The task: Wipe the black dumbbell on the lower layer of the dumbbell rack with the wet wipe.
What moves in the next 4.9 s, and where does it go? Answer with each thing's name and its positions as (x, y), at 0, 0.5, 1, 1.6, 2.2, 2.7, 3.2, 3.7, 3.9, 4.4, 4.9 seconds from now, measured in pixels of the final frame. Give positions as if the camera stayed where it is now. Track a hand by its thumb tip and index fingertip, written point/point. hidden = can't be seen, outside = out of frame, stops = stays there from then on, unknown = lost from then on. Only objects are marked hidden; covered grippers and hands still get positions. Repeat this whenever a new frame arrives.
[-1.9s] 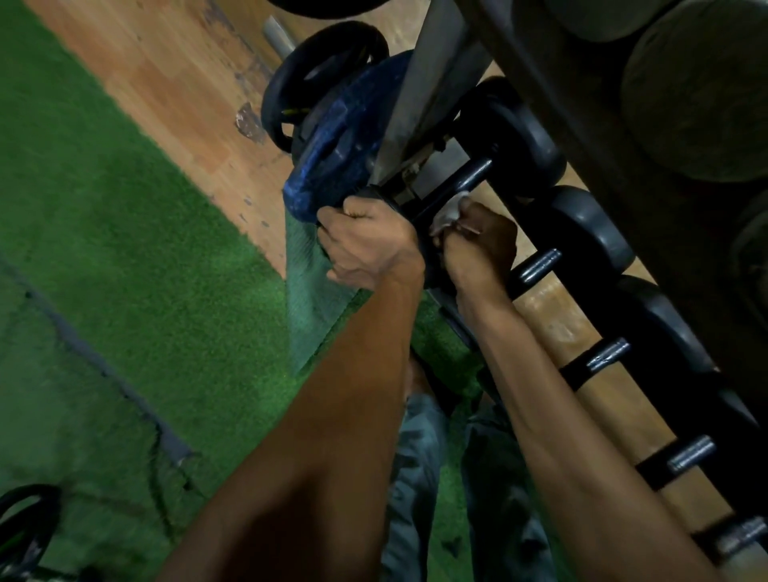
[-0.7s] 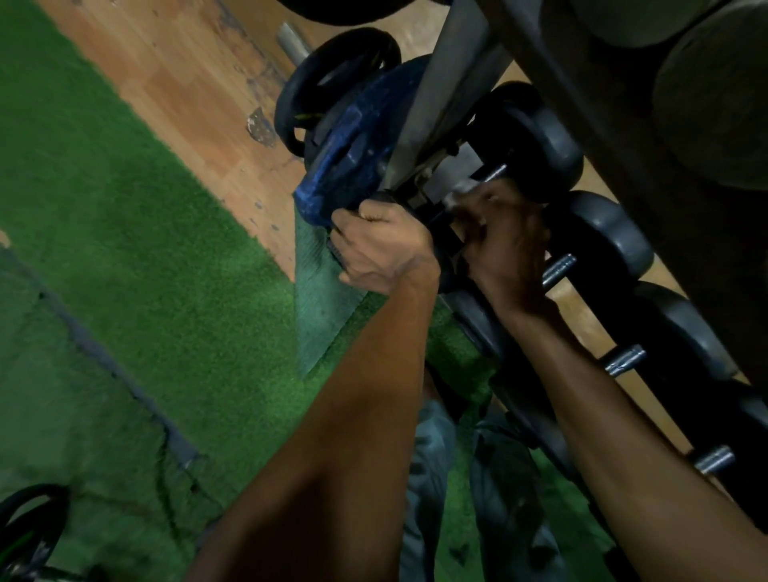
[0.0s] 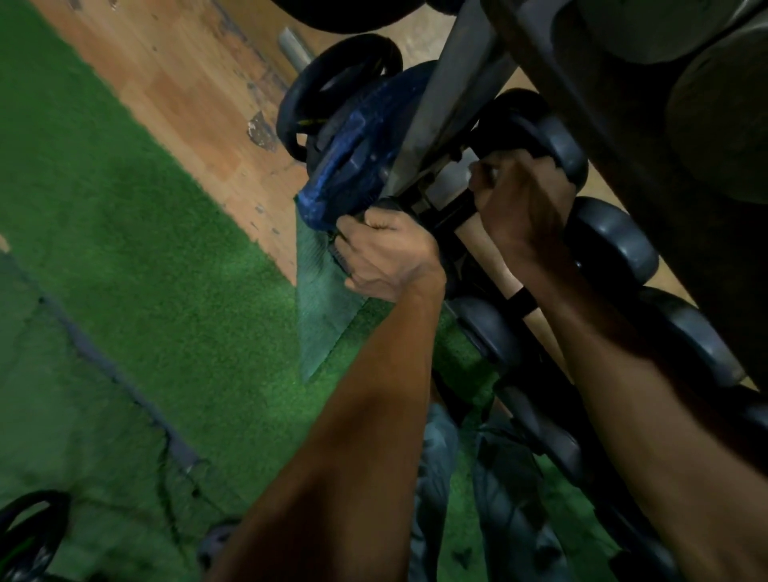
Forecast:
white wet wipe: hidden hidden (503, 160) (474, 162) (446, 192) (463, 208) (480, 223) (467, 228) (470, 211) (420, 204) outside
left hand: (363, 222)/(363, 226) (363, 221)/(363, 225) (363, 222)/(365, 228) (362, 220)/(363, 226) (363, 219)/(363, 225) (365, 219)/(363, 225) (364, 219)/(364, 224) (364, 212)/(347, 221) (359, 230)/(360, 244) (279, 274)/(285, 274) outside
right hand: (481, 158)/(493, 168) (473, 172)/(479, 178) (519, 173)/(514, 159) (472, 209)/(469, 190) (461, 231)/(455, 217) (456, 242)/(458, 236) (478, 216)/(471, 221) (466, 229)/(468, 237) (469, 223)/(475, 232) (433, 247)/(429, 212) outside

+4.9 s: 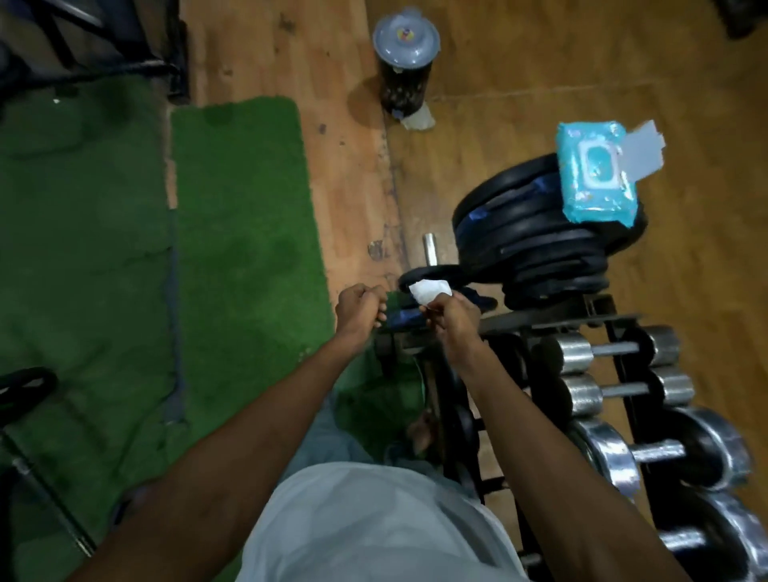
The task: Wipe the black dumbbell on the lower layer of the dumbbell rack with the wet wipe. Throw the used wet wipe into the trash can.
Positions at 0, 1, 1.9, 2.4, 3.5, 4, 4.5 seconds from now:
white wet wipe: (430, 292) (309, 63) outside outside outside outside outside
left hand: (379, 300)/(380, 303) (267, 73)/(263, 75) outside outside outside outside outside
right hand: (426, 305)/(423, 294) (304, 72)/(310, 67) outside outside outside outside outside/(403, 2)

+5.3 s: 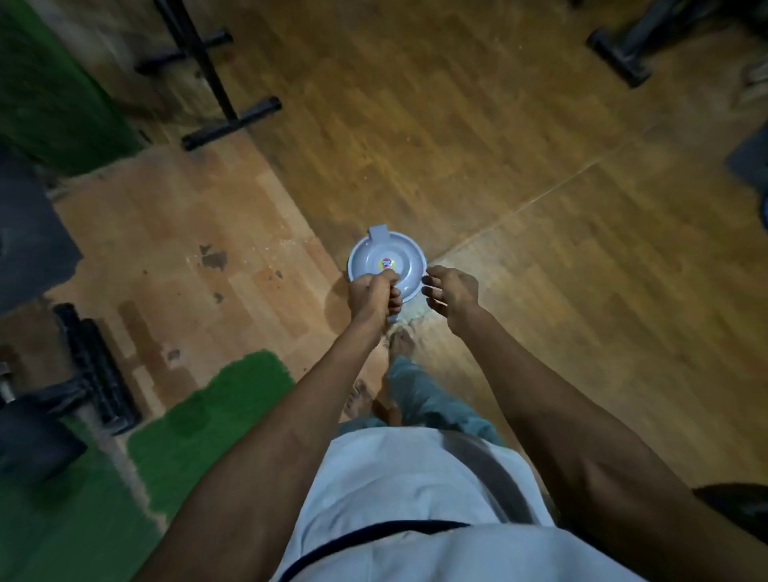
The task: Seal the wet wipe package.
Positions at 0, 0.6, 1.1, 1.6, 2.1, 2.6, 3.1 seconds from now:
left hand: (397, 281)/(391, 283) (576, 389)/(563, 398) outside outside outside outside outside
right hand: (427, 271)/(428, 274) (609, 409)/(599, 413) outside outside outside outside outside

